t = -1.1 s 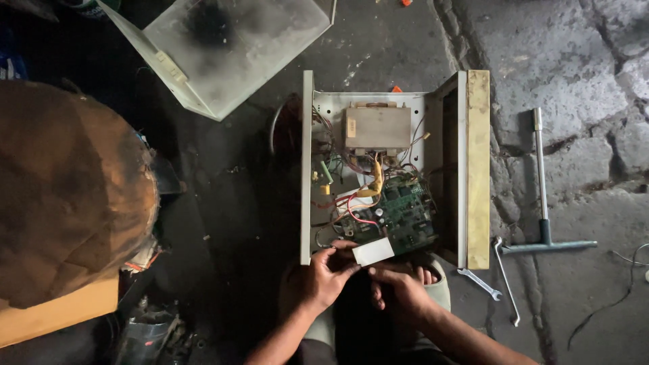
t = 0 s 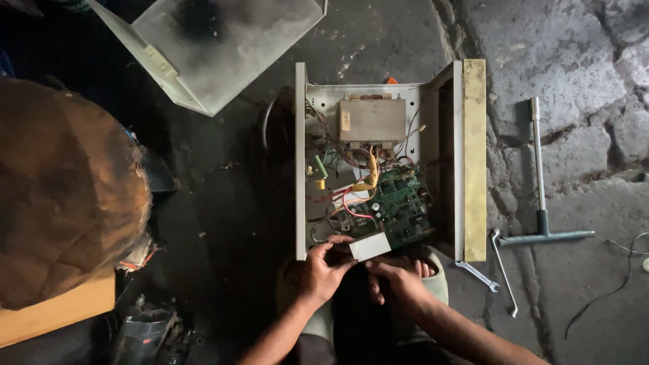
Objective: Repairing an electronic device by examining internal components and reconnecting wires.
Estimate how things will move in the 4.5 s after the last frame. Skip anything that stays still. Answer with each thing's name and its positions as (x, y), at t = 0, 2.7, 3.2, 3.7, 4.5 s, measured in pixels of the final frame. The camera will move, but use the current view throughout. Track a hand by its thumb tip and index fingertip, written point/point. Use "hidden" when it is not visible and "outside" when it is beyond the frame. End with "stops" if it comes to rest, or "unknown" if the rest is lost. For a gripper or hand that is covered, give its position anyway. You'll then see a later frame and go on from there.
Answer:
green circuit board with white heat sinks: (386, 215) hidden hidden (401, 247) (417, 265)

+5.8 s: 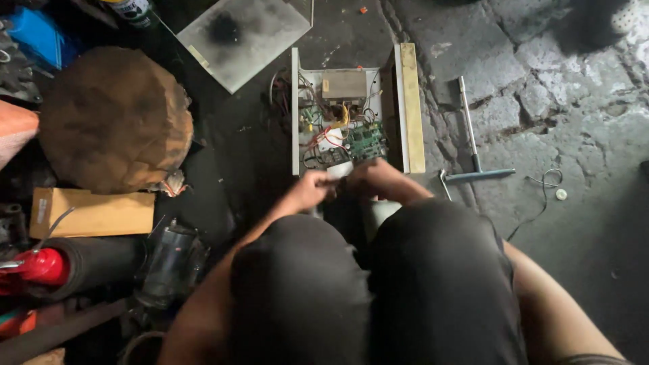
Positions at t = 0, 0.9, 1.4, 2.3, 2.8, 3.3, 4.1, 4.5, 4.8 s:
green circuit board with white heat sinks: (351, 150) (352, 144) (352, 144) (353, 161) (341, 155) (331, 157) (326, 167) stops
left hand: (330, 189)/(340, 181) (318, 191)/(319, 183) (321, 1)/outside (322, 196)/(314, 187) (307, 185)/(299, 177) (300, 173)/(304, 169) (304, 177)/(307, 173) (305, 177)/(307, 171) (306, 174)/(308, 168)
right hand: (353, 180)/(350, 184) (367, 173)/(363, 181) (628, 15)/(629, 21) (361, 188)/(357, 180) (339, 179)/(340, 168) (321, 181)/(326, 165) (319, 164)/(327, 158) (319, 160)/(320, 150) (322, 162)/(323, 152)

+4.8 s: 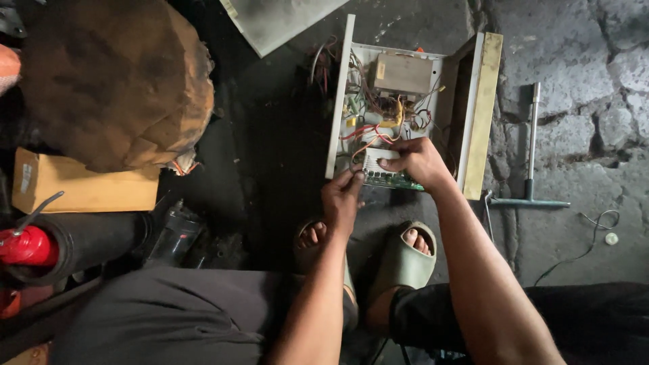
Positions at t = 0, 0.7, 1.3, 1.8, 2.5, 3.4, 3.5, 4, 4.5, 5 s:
green circuit board with white heat sinks: (387, 170) (388, 173) (404, 169) (405, 169) (403, 168) (414, 181) (417, 189) (417, 192) (415, 192) (413, 185)
left hand: (361, 175)/(363, 166) (358, 176)/(357, 168) (364, 179)/(360, 167) (363, 181)/(365, 178) (362, 180)/(363, 172) (368, 185)/(368, 173) (366, 186)/(367, 175) (356, 183)/(358, 181) (357, 182)/(364, 190) (361, 179)/(368, 182)
right hand: (384, 164)/(384, 150) (384, 168)/(388, 154) (375, 187)/(389, 174) (375, 186)/(386, 170) (374, 185)/(387, 172) (401, 205)/(397, 200) (396, 206)/(387, 209) (385, 226)/(383, 218) (382, 217)/(384, 207) (380, 200)/(380, 204)

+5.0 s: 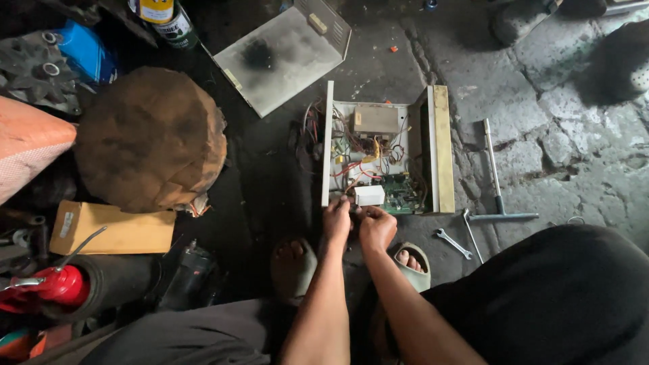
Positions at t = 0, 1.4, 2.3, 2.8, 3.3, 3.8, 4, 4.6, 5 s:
left hand: (346, 198)/(352, 201) (358, 211)/(355, 205) stops

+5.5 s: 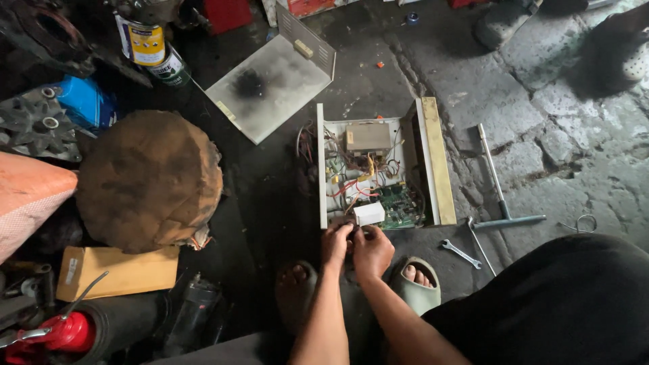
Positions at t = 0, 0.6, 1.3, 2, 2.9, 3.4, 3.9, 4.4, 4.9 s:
T-handle socket wrench: (499, 188) (499, 188) (499, 188) (499, 188) (503, 208) (471, 233) (433, 264) (389, 300) (387, 300)
left hand: (350, 224)/(353, 222) (346, 223)/(351, 221) (346, 223)/(352, 222) (348, 230)/(346, 224) (356, 236)/(350, 230) (358, 237)/(354, 236) (347, 223)/(349, 219) (346, 227)/(346, 220) (349, 233)/(347, 221)
right hand: (358, 227)/(364, 227) (358, 228)/(360, 228) (358, 229)/(362, 228) outside/(641, 357) (514, 249)/(514, 233) unknown

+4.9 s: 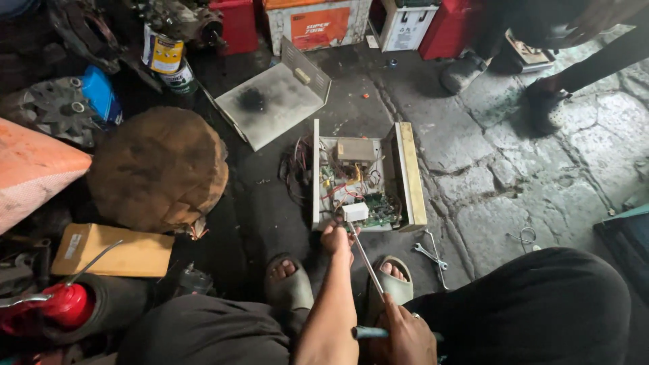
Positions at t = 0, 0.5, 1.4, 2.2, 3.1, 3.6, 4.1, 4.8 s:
right hand: (384, 326)/(386, 291) (387, 322)/(390, 287) (381, 339)/(392, 293) (395, 303)/(392, 292) (400, 314)/(394, 285) stops

